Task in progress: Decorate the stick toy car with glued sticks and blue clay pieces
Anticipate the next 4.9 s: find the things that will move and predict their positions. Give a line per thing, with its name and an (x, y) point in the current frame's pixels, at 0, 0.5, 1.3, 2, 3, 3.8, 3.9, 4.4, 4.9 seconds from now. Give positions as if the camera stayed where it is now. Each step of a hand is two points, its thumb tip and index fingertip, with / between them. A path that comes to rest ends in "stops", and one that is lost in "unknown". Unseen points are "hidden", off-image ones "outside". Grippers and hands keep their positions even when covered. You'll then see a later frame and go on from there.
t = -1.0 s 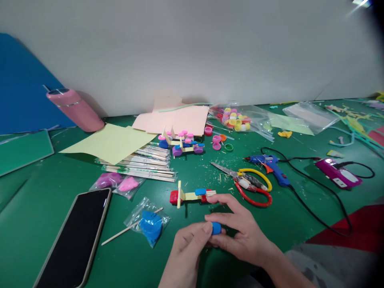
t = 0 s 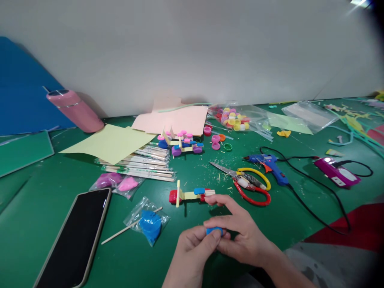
small blue clay piece: (214, 231) (217, 239) (217, 234) (217, 234) (217, 230) (218, 223) (218, 224) (218, 226) (218, 228)
left hand: (224, 230)/(231, 232) (222, 234)/(229, 253) (225, 237)/(227, 249) (224, 232)/(227, 245) (223, 230)/(224, 245) (214, 220)/(221, 238) (216, 222)/(222, 241) (215, 225)/(220, 235) (221, 227)/(225, 242)
right hand: (213, 243)/(204, 228) (224, 250)/(205, 232) (216, 260)/(204, 232) (214, 257)/(204, 227) (215, 250)/(205, 220) (221, 233)/(209, 216) (223, 232)/(208, 217) (215, 236)/(207, 217) (216, 237)/(207, 223)

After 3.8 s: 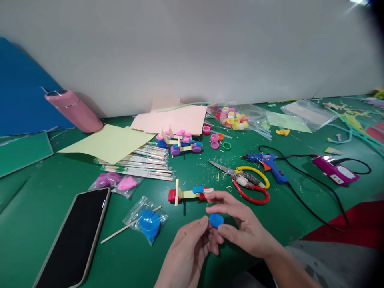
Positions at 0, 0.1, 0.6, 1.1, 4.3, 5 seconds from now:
small blue clay piece: (216, 221) (217, 222) (217, 224) (216, 226) hidden (218, 246)
left hand: (212, 218)/(219, 235) (214, 220)/(220, 239) (214, 222)/(219, 233) (219, 225)/(223, 240) (184, 202)/(219, 192) (188, 202)/(223, 192)
right hand: (220, 230)/(207, 214) (221, 229)/(206, 215) (214, 234)/(205, 215) (214, 235)/(206, 221) (195, 257)/(182, 223) (222, 255)/(214, 238)

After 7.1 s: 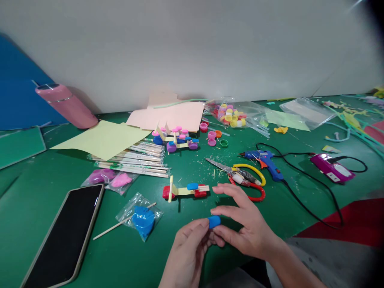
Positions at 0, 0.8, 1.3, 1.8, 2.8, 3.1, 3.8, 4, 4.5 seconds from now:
small blue clay piece: (214, 222) (214, 222) (214, 221) (212, 216) (213, 216) (211, 217) (211, 215) (209, 215) (213, 214)
left hand: (211, 220)/(219, 224) (221, 223)/(225, 228) (221, 223)/(226, 226) (217, 214)/(220, 221) (218, 211)/(221, 217) (220, 217)/(221, 218) (218, 214)/(221, 217) (219, 213)/(221, 214) (220, 216)/(222, 221)
right hand: (218, 227)/(212, 215) (221, 220)/(213, 217) (219, 218)/(213, 216) (214, 228)/(208, 207) (213, 226)/(206, 211) (213, 225)/(206, 211) (214, 224)/(207, 210) stops

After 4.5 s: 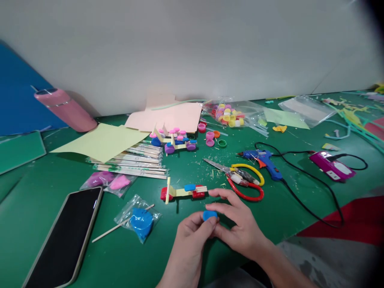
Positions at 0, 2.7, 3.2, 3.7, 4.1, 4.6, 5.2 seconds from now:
small blue clay piece: (210, 215) hidden (201, 239) (210, 220) (202, 189) stops

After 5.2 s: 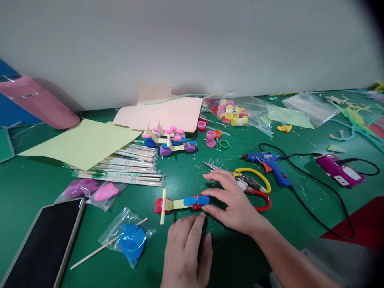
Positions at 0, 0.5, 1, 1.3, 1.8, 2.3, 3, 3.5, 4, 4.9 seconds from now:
small blue clay piece: (203, 200) (210, 221) (209, 234) (211, 235) (209, 233) (202, 227) stops
blue hot glue gun: (268, 162) (268, 162) (268, 162) (267, 161) (287, 156) (260, 198) (246, 204) (244, 204) (248, 205) (250, 203)
left hand: (205, 236)/(210, 216) (208, 237)/(209, 223) (210, 238)/(209, 240) (213, 240)/(214, 242) (206, 239)/(209, 234) (198, 232)/(200, 230) (198, 231)/(199, 231) stops
right hand: (206, 207)/(202, 196) (213, 230)/(208, 215) (254, 190)/(252, 180) (277, 171)/(281, 163) (283, 174)/(280, 172) (264, 222)/(256, 213) (252, 223)/(246, 222) (251, 225)/(245, 221) (257, 225)/(250, 221) (256, 224)/(249, 220)

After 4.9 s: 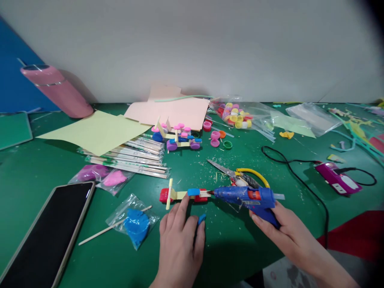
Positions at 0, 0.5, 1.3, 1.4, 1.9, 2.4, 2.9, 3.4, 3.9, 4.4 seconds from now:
small blue clay piece: (202, 218) (202, 218) (202, 218) (202, 218) (202, 218) (202, 218) (202, 218) (206, 224) (219, 223) (221, 199)
blue hot glue gun: (250, 198) (246, 201) (249, 197) (247, 197) (250, 201) (253, 202) (251, 194) (274, 161) (274, 166) (274, 166)
left hand: (199, 223)/(200, 224) (199, 222)/(199, 223) (199, 223)/(199, 223) (199, 223)/(199, 223) (198, 223)/(200, 223) (199, 224)/(200, 223) (199, 223)/(200, 223) (202, 228)/(207, 226) (222, 225)/(221, 235) (214, 216)/(218, 220)
right hand: (255, 217)/(247, 214) (250, 217)/(248, 220) (253, 216)/(252, 219) (251, 216)/(250, 216) (254, 220)/(251, 221) (258, 220)/(254, 221) (254, 214)/(249, 208) (283, 173)/(282, 169) (245, 210)/(240, 193) (220, 207)/(215, 195)

